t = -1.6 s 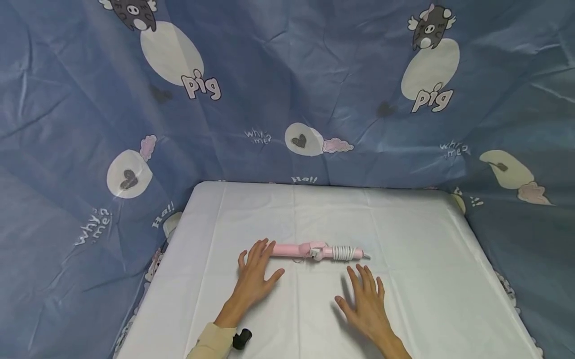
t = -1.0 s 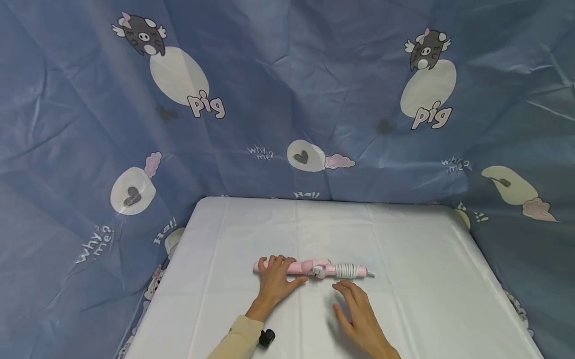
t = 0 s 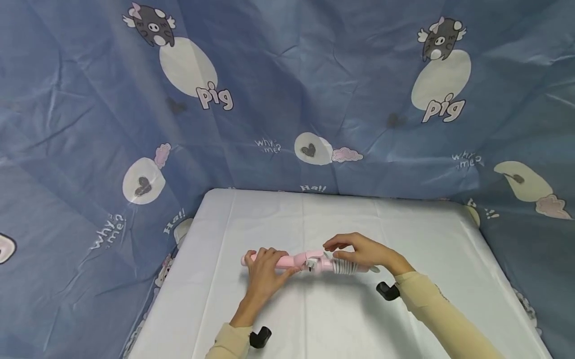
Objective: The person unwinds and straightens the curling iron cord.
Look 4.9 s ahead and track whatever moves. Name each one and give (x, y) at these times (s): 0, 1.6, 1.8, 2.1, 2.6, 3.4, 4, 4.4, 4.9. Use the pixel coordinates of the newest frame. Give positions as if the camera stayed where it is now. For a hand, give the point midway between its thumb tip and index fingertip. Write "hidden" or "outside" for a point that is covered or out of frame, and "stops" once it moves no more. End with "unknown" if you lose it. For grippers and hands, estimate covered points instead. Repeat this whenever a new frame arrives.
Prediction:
pink curling iron with white cord: (304, 261) (304, 261) (304, 259) (300, 253) (298, 246) (303, 250) (303, 260) (300, 259) (298, 257)
left hand: (287, 262) (280, 263) (280, 261) (278, 257) (277, 251) (282, 251) (282, 261) stops

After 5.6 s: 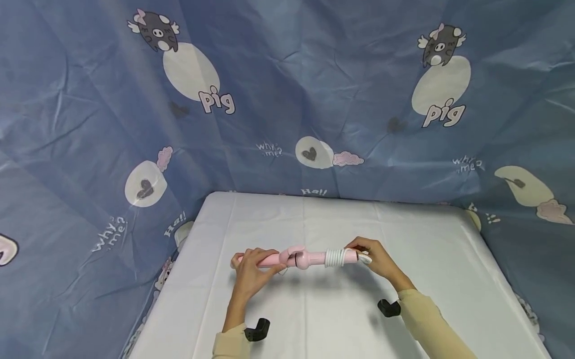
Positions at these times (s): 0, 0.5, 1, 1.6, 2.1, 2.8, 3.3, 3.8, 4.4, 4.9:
right hand: (342, 251) (332, 263) (329, 281) (333, 292) (334, 290) (340, 276) (346, 265) (349, 255) (350, 244) (348, 246)

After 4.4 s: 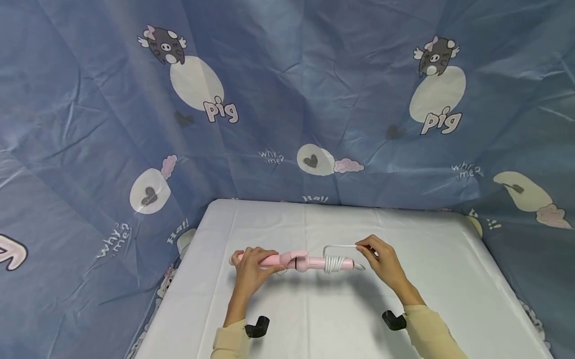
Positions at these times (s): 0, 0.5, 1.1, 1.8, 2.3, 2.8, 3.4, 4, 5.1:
right hand: (351, 249) (350, 251) (346, 265) (336, 284) (339, 286) (344, 279) (348, 275) (351, 269) (356, 252)

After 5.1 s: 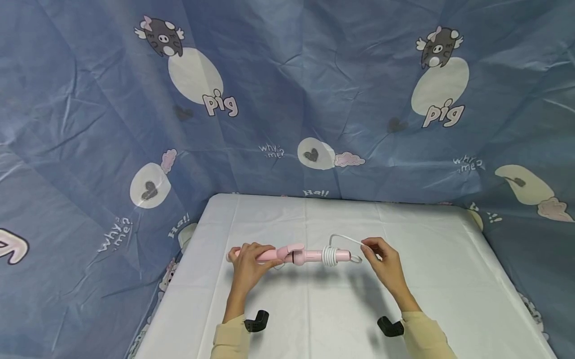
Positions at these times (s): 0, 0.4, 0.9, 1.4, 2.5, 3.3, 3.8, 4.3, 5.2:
right hand: (356, 246) (358, 243) (356, 246) (351, 256) (338, 285) (337, 285) (340, 280) (345, 267) (352, 246)

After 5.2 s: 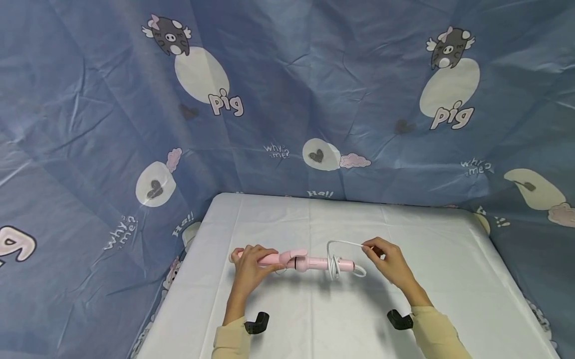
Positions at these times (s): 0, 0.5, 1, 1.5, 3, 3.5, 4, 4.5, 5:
right hand: (357, 249) (354, 252) (349, 265) (344, 276) (328, 269) (326, 265) (336, 259) (341, 252) (341, 245)

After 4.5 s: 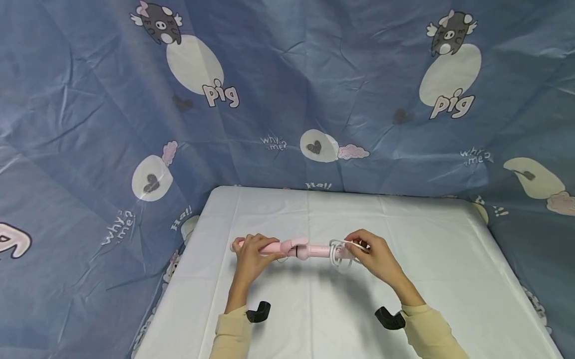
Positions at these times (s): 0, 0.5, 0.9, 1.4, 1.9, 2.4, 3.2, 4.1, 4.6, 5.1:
right hand: (340, 245) (340, 238) (340, 236) (343, 234) (343, 241) (344, 253) (343, 273) (342, 289) (344, 287) (348, 276)

